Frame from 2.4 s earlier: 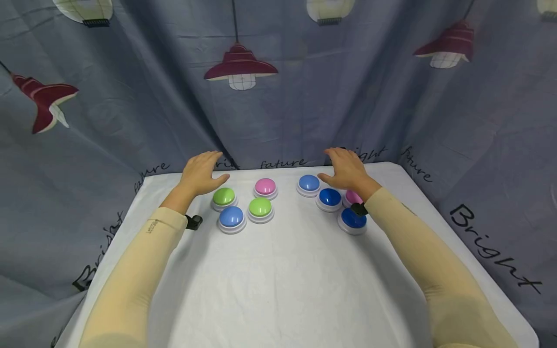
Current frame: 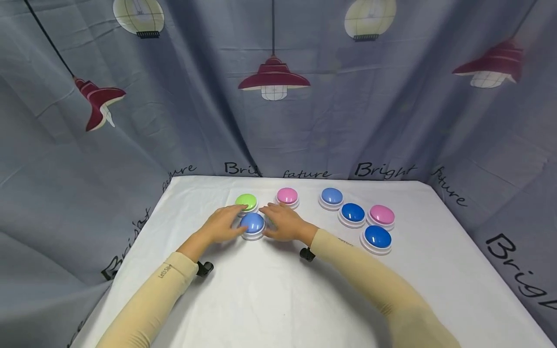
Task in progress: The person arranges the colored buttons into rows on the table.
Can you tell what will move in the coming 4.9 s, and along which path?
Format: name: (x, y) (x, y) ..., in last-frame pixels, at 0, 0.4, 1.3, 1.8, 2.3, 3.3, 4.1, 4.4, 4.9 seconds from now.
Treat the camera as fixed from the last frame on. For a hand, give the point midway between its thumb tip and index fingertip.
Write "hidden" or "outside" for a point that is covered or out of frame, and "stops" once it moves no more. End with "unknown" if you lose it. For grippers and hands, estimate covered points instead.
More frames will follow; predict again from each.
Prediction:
light blue button: (252, 225) (252, 225) (262, 257) (267, 269) (270, 270) (274, 275) stops
green button: (284, 217) (284, 217) (284, 217) (284, 217) (284, 217) (284, 217) (283, 218) (284, 221) (290, 233)
left hand: (255, 217) (257, 224) (266, 256) (270, 270) (268, 270) (277, 220) (285, 218) (286, 220) (294, 233)
right hand: (268, 222) (263, 225) (272, 256) (276, 269) (280, 268) (299, 220) (292, 219) (293, 222) (301, 234)

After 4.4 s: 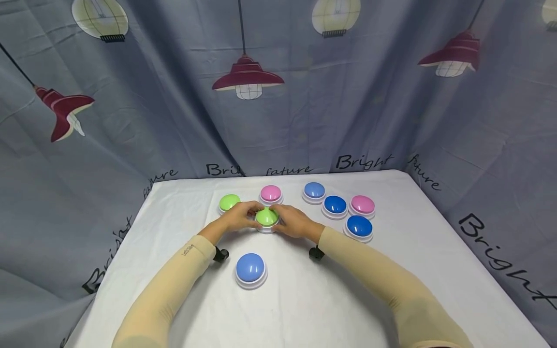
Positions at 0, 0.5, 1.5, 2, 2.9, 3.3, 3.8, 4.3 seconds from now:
green button: (266, 218) (273, 230) (285, 265) (285, 271) stops
left hand: (270, 218) (278, 230) (288, 264) (288, 270) (306, 236) (329, 231) (352, 228) (362, 227)
right hand: (277, 219) (285, 231) (296, 264) (297, 271) (320, 247) (348, 230) (366, 230) (366, 230)

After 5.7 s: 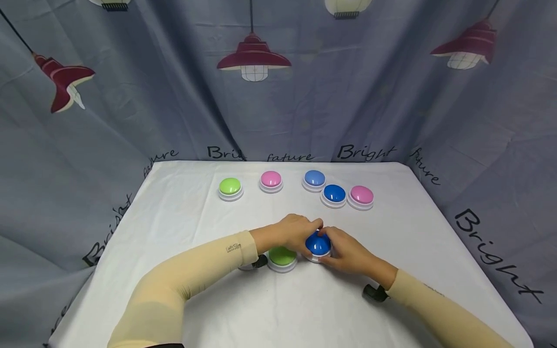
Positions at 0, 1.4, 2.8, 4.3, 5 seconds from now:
dark blue button: (334, 194) (334, 194) (335, 194) (347, 228) (347, 247)
left hand: (324, 244) (323, 221) (336, 192) (346, 228) (345, 243)
right hand: (325, 247) (330, 229) (343, 194) (358, 233) (359, 252)

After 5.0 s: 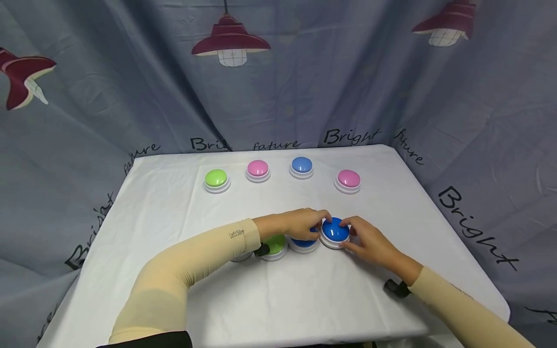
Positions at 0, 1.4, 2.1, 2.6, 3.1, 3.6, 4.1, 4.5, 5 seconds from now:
light blue button: (301, 166) (301, 166) (301, 166) (301, 166) (301, 166) (294, 172) (277, 182) (259, 193) (246, 200)
left hand: (333, 228) (330, 216) (286, 176) (293, 166) (301, 166) (295, 171) (278, 181) (261, 193) (247, 201)
right hand: (347, 236) (347, 228) (333, 184) (319, 169) (314, 169) (306, 174) (289, 183) (273, 194) (259, 201)

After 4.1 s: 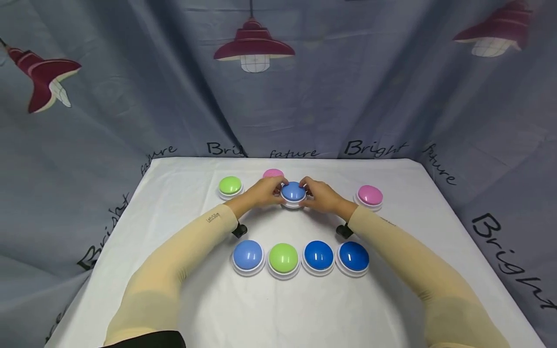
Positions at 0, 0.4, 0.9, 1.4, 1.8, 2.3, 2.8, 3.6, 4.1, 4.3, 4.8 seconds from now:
light blue button: (293, 193) (274, 204) (261, 211) (252, 218) stops
pink button: (273, 175) (273, 175) (273, 175) (273, 175) (273, 175) (273, 175) (273, 175) (274, 179) (274, 180) (274, 182) (276, 194)
left hand: (294, 193) (276, 204) (261, 212) (253, 219) (249, 221) (245, 213) (260, 190) (277, 179) (278, 180) (278, 182) (280, 193)
right hand: (306, 195) (289, 206) (274, 213) (266, 219) (262, 221) (266, 217) (284, 189) (286, 180) (286, 182) (287, 184) (288, 196)

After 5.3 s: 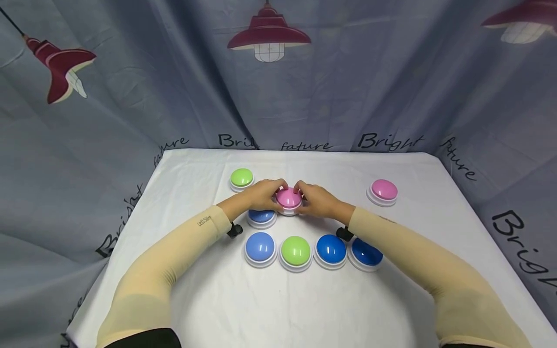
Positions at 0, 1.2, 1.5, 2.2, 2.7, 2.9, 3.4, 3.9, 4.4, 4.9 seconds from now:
pink button: (289, 200) (293, 214) stops
green button: (242, 179) (242, 179) (242, 179) (242, 179) (234, 180) (233, 181) (233, 180) (248, 178) (290, 182) (322, 196)
left hand: (294, 200) (297, 214) (294, 211) (254, 184) (242, 181) (245, 181) (246, 180) (257, 179) (292, 182) (320, 194)
right hand: (301, 203) (305, 217) (303, 215) (275, 187) (254, 181) (252, 181) (252, 180) (264, 178) (299, 183) (326, 196)

